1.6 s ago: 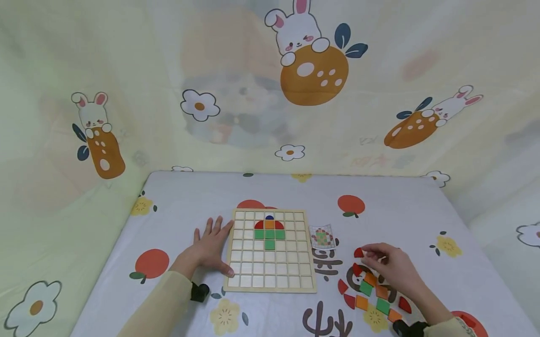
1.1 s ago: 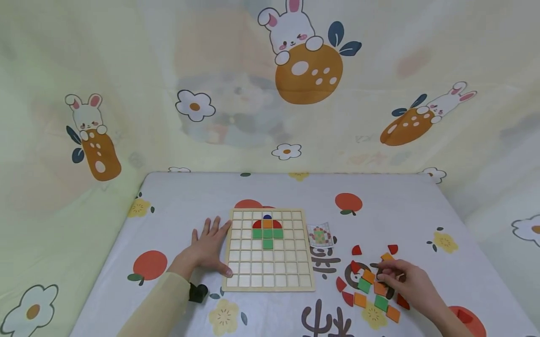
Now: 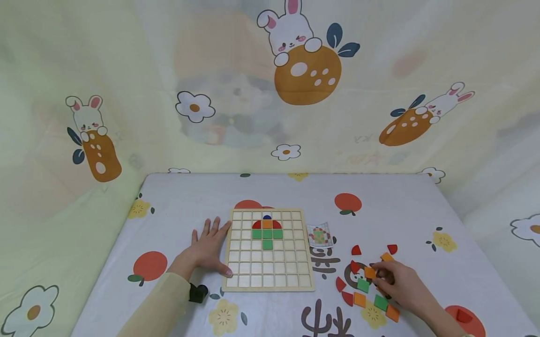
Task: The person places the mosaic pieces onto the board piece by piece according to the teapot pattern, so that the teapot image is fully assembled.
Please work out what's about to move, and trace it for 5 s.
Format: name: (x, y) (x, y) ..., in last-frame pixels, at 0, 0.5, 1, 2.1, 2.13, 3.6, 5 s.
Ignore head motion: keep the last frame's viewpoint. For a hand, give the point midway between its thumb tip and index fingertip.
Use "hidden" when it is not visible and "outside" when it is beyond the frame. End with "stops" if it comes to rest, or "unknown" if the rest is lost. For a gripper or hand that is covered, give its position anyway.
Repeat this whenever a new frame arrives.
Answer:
orange square tile: (370, 272) (371, 269) (343, 251) (272, 243) (270, 243) (257, 244) (257, 245)
right hand: (377, 270) (377, 269) (352, 251) (282, 241) (280, 241) (267, 243) (374, 268)

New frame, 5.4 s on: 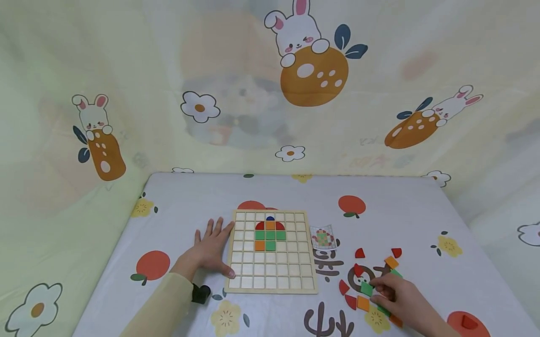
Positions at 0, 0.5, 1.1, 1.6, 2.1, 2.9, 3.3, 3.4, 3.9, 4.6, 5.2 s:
green square tile: (367, 289) (367, 289) (353, 271) (317, 255) (294, 248) (304, 247) (342, 258) (348, 257) (350, 254) (356, 244) (359, 241)
right hand: (374, 287) (375, 287) (361, 271) (327, 254) (305, 245) (314, 246) (350, 258) (356, 258) (359, 254) (365, 244) (368, 244)

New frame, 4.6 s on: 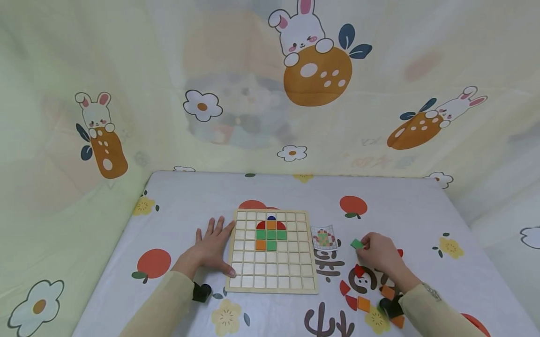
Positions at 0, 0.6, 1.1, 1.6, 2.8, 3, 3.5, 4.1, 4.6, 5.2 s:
light orange square tile: (388, 292) (388, 292) (388, 292) (388, 292) (388, 291) (389, 287) (365, 264) (317, 249) (293, 245) (286, 246)
right hand: (366, 245) (369, 245) (370, 246) (388, 251) (396, 290) (397, 286) (372, 264) (327, 248) (304, 243) (297, 244)

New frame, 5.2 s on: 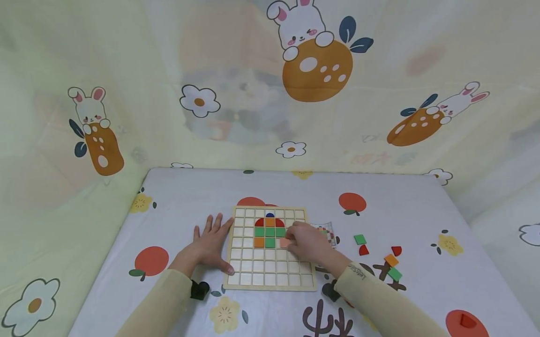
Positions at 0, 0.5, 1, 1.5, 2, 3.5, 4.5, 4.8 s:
right hand: (296, 241) (293, 242) (291, 242) (292, 240) (325, 239) (402, 272) stops

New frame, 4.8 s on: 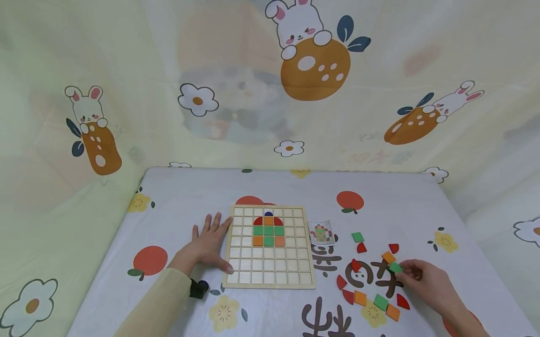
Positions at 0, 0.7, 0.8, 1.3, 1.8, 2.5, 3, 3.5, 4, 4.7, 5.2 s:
green square tile: (395, 268) (352, 251) (343, 250) (314, 250) (297, 252) (283, 252) stops
right hand: (401, 267) (360, 251) (352, 250) (322, 250) (305, 250) (293, 252) (292, 252) (291, 253) (290, 252) (294, 243) (297, 241)

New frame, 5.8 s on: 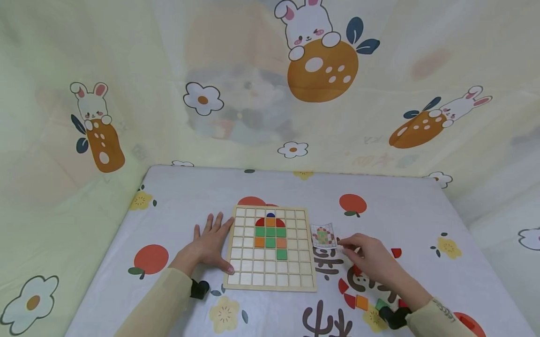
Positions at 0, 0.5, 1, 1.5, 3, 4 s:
green square tile: (381, 305) (381, 305) (381, 305) (383, 305) (347, 270) (280, 255)
right hand: (346, 246) (383, 259) (389, 292) (384, 301) (355, 272) (289, 254)

